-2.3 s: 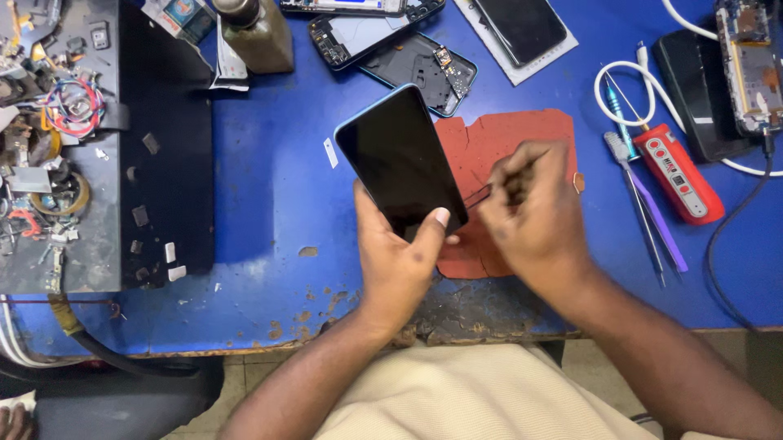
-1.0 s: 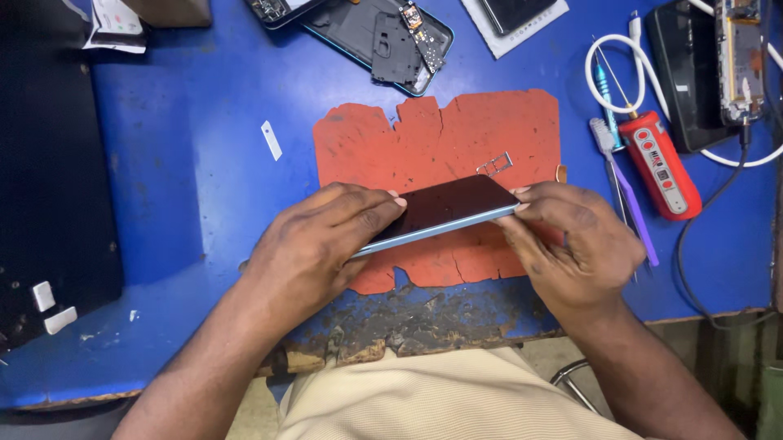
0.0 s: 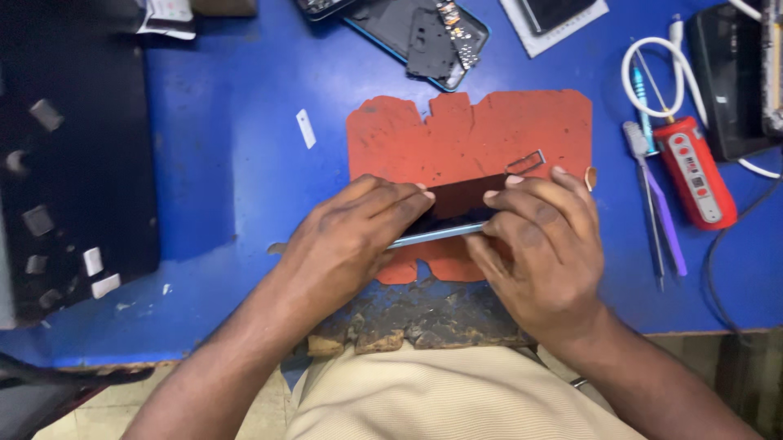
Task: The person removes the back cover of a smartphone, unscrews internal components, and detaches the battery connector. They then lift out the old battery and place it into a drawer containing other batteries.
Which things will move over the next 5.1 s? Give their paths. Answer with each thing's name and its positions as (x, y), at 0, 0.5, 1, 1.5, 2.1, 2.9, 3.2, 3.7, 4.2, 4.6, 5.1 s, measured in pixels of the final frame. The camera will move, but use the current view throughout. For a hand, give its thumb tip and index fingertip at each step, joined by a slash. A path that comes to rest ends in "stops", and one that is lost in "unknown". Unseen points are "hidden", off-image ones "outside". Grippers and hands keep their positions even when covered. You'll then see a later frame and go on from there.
black smartphone body: (434, 213) (432, 219) (481, 201) (479, 215) (491, 233) (479, 233) (451, 230) (432, 234) (391, 243) (405, 226) (423, 215)
light blue phone back cover: (437, 233) (438, 228) (517, 139) (507, 178) (505, 196) (473, 206) (451, 212) (436, 217) (392, 212) (424, 172) (440, 171)
left hand: (390, 244)/(423, 196) (398, 240)/(418, 191) (461, 253)/(451, 144) (456, 237)/(450, 145) (450, 246)/(488, 174) (451, 224)/(501, 194) (432, 226)/(397, 159) (425, 233)/(386, 195) (429, 239)/(389, 167) (486, 222)/(366, 140) (505, 242)/(406, 151)
right hand: (473, 235)/(494, 229) (439, 258)/(443, 255) (530, 222)/(588, 148) (558, 258)/(609, 177) (570, 241)/(602, 170) (559, 227)/(574, 196) (536, 234)/(561, 218) (510, 248)/(524, 217) (420, 235)/(430, 205) (456, 205)/(509, 187) (453, 197)/(508, 185)

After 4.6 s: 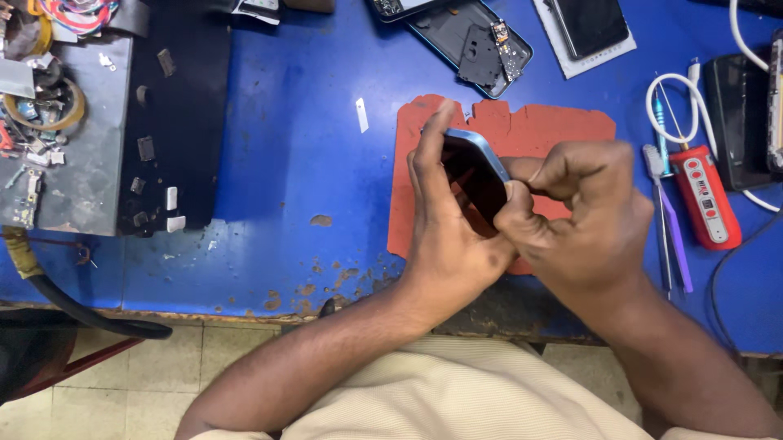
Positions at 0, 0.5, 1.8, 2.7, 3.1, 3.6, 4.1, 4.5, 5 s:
black smartphone body: (472, 183) (492, 171) (435, 205) (466, 201) (469, 183) (469, 184) (462, 186) stops
light blue phone back cover: (483, 149) (499, 146) (447, 176) (474, 166) (553, 93) (653, 98) (611, 101) (604, 108) (527, 106)
left hand: (527, 201)/(442, 116) (543, 220)/(478, 123) (454, 230)/(382, 87) (375, 179)/(373, 127) (378, 183)/(372, 131) (440, 228)/(454, 140) (515, 176)/(520, 157) (456, 100)/(454, 96) (411, 158)/(407, 126)
right hand: (507, 179)/(558, 162) (509, 169)/(560, 157) (471, 263)/(473, 188) (513, 222)/(498, 170) (642, 122)/(599, 97) (695, 117)/(686, 94) (656, 120)/(655, 92) (640, 120)/(650, 100) (559, 104)/(566, 67)

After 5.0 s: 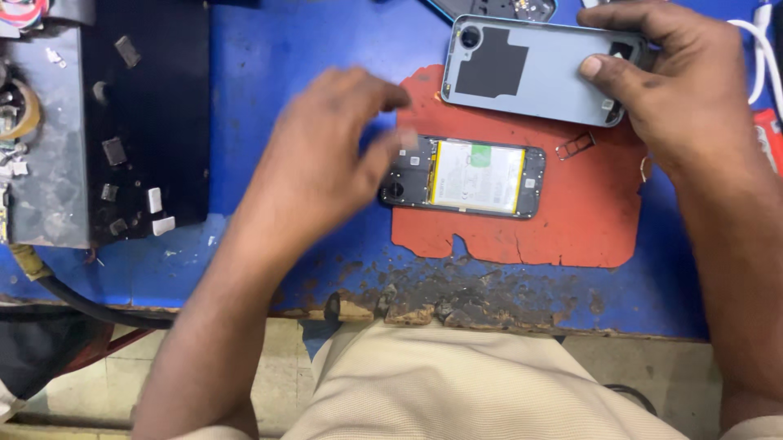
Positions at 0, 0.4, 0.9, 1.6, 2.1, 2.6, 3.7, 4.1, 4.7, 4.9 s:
black smartphone body: (462, 176) (461, 180) (498, 204) (512, 199) stops
light blue phone back cover: (543, 71) (525, 69) stops
SIM card tray: (575, 145) (575, 145) (569, 151) (608, 128) stops
teal precision screwdriver: (712, 91) (712, 91) (712, 91) (712, 91) (712, 91) (712, 91) (514, 235) (514, 235) (494, 233) (487, 233)
red handheld rotary tool: (771, 141) (771, 141) (771, 141) (771, 141) outside hidden (749, 163) stops
looped white cable: (740, 59) (740, 59) (740, 59) (740, 59) (740, 59) (755, 52) (716, 56) stops
left hand: (402, 141)/(395, 105) (407, 225)/(404, 133) (446, 253)/(441, 160) (453, 247)/(452, 153) (453, 238)/(450, 158) stops
right hand: (580, 67)/(590, 21) (606, 84)/(613, 48) (583, 155)/(581, 144) outside (738, 131)/(735, 119) (735, 135)/(738, 122) (528, 245)/(540, 221) (526, 248)/(531, 224) (515, 240)/(533, 229) (485, 264)/(501, 239)

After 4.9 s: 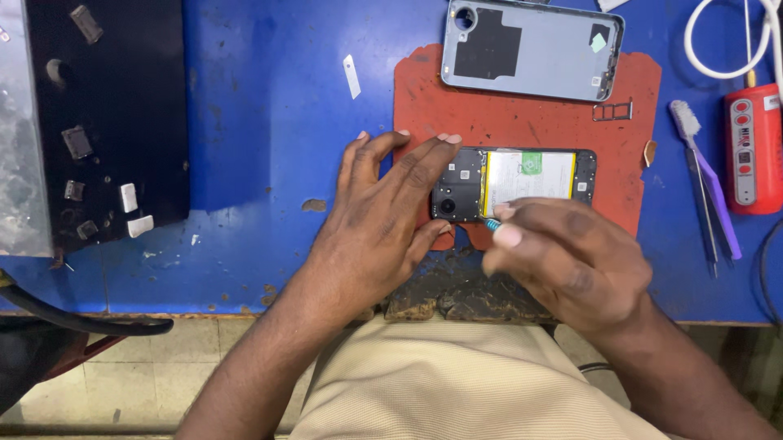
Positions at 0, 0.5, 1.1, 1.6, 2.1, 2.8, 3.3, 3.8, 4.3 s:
teal precision screwdriver: (494, 226) (487, 224) (490, 213) (488, 216) (440, 325) (431, 315) stops
left hand: (446, 233)/(453, 139) (445, 232)/(451, 136) (443, 232)/(457, 190) (442, 229)/(456, 187) (443, 232)/(457, 191) (465, 220)/(467, 208) (475, 194)/(464, 182) (496, 31)/(501, 21) (429, 320)/(426, 307)
right hand: (487, 256)/(508, 231) (501, 229)/(478, 239) (526, 211)/(508, 204) (508, 215)/(499, 203) (452, 315)/(458, 281) (465, 342)/(462, 333) (468, 339)/(460, 332) (474, 340)/(454, 324) (477, 338)/(454, 321)

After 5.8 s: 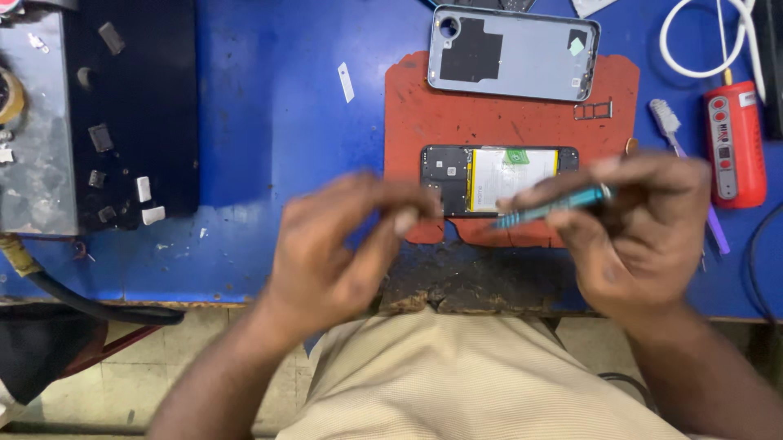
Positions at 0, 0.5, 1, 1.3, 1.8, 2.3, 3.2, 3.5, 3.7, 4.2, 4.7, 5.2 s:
light blue phone back cover: (513, 54) (513, 54) (513, 54) (513, 54) (513, 54) (513, 54) (513, 54) (513, 54) (513, 54) (513, 54) (530, 45) (531, 43)
teal precision screwdriver: (544, 209) (507, 141) (498, 144) (496, 143) (492, 141) (488, 139) (520, 143) (512, 149) (507, 154) (494, 165) (484, 163) (487, 160)
left hand: (406, 210)/(424, 204) (423, 72)/(426, 59) (430, 88)/(436, 73) (458, 136)/(463, 116) (459, 163)/(466, 143) (461, 163)/(462, 145) (466, 155)/(471, 134) (474, 159)/(481, 128) (477, 161)/(475, 136) (477, 148)/(473, 135) (470, 107)/(458, 94) (474, 94)/(466, 79)
right hand: (556, 214)/(582, 177) (507, 141)/(524, 113) (502, 146)/(519, 118) (499, 140)/(485, 134) (500, 137)/(482, 119) (495, 143)/(485, 117) (527, 135)/(532, 105) (515, 148)/(513, 121) (510, 148)/(510, 121) (494, 182)/(490, 169) (528, 162)/(491, 145) (484, 192)/(476, 178)

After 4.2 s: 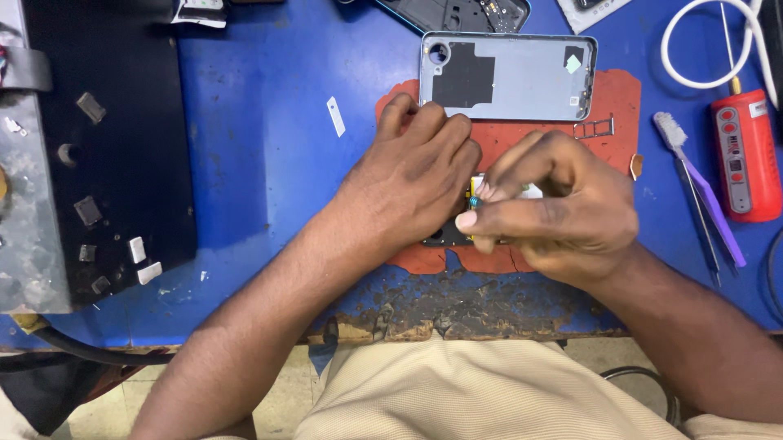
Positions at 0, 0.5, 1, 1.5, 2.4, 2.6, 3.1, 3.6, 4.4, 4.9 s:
black smartphone body: (493, 210) (488, 212) (488, 212) (488, 212) (480, 213) (483, 211) (482, 209) (465, 216) (464, 220) (460, 223)
light blue phone back cover: (508, 77) (510, 69) (510, 69) (501, 70) (501, 70) (501, 70) (498, 71) (478, 80) stops
teal precision screwdriver: (473, 203) (465, 198) (466, 199) (466, 198) (468, 196) (496, 180) (506, 165) (442, 181) hidden hidden
left hand: (461, 176)/(456, 162) (452, 133)/(440, 120) (456, 120)/(446, 106) (449, 124)/(448, 106) (442, 207)/(449, 185) (462, 184)/(459, 161) (434, 97)/(442, 87) (400, 195)/(399, 178) (401, 190)/(406, 170) (401, 191)/(404, 172)
right hand: (477, 217)/(467, 213) (514, 192)/(469, 184) (467, 227)/(451, 224) (480, 210)/(458, 188) (492, 182)/(476, 169) (524, 167)/(531, 145) (524, 148)/(535, 128) (461, 164)/(435, 150) (439, 180)/(396, 185) (420, 178)/(386, 183)

